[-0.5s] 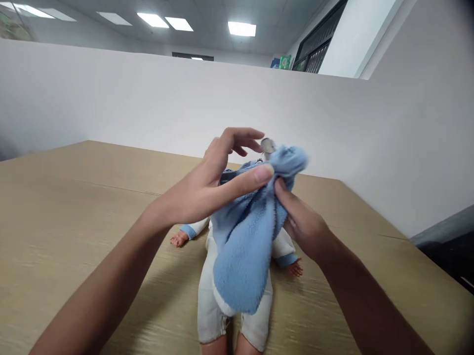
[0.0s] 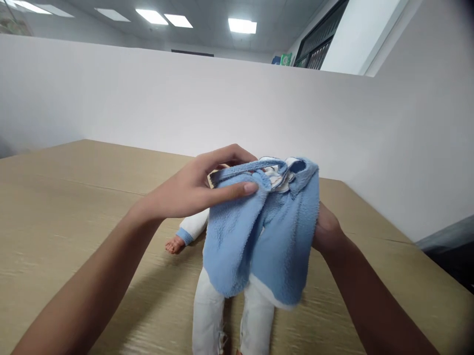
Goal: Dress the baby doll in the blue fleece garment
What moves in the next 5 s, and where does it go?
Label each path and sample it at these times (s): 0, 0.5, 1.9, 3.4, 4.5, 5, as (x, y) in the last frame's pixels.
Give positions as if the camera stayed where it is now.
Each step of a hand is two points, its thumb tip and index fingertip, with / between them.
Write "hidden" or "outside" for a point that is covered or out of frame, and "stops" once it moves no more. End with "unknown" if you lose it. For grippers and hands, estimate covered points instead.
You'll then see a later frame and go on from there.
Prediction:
blue fleece elephant overalls: (263, 225) (266, 214) (262, 241) (249, 257) (256, 256) (255, 251)
left hand: (258, 190)/(258, 177) (216, 134)/(214, 146) (230, 158)/(227, 172) (260, 180)/(230, 205) (244, 244)/(232, 236) unknown

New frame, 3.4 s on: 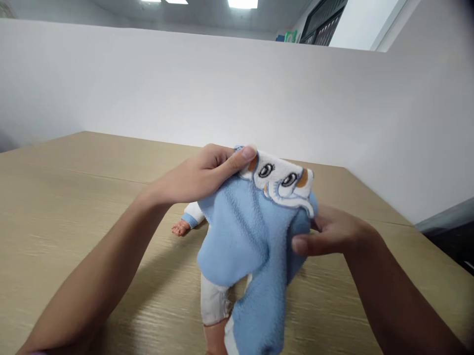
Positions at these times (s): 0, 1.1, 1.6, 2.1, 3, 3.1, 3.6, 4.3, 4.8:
blue fleece elephant overalls: (256, 232) (261, 232) (260, 229) (268, 261) (243, 327) (242, 315) (234, 318) (231, 314) (239, 284)
left hand: (265, 159)/(235, 186) (251, 219)/(238, 214) unknown

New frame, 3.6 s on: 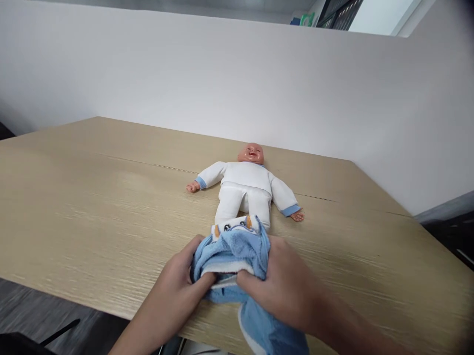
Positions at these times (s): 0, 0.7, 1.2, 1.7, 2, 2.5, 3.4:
blue fleece elephant overalls: (241, 268) (237, 269) (245, 245) (251, 249) (256, 257) (272, 258) (286, 263)
left hand: (220, 262)/(219, 257) (215, 266)/(218, 247) (213, 236)/(215, 229) (219, 244)/(223, 224) (224, 234)/(226, 209) (273, 240)/(271, 234) (273, 281)/(282, 272)
right hand: (241, 262)/(233, 257) (231, 270)/(223, 241) (240, 258)/(241, 252) (272, 237)/(260, 217) (276, 246)/(264, 234) (288, 240)/(271, 231) unknown

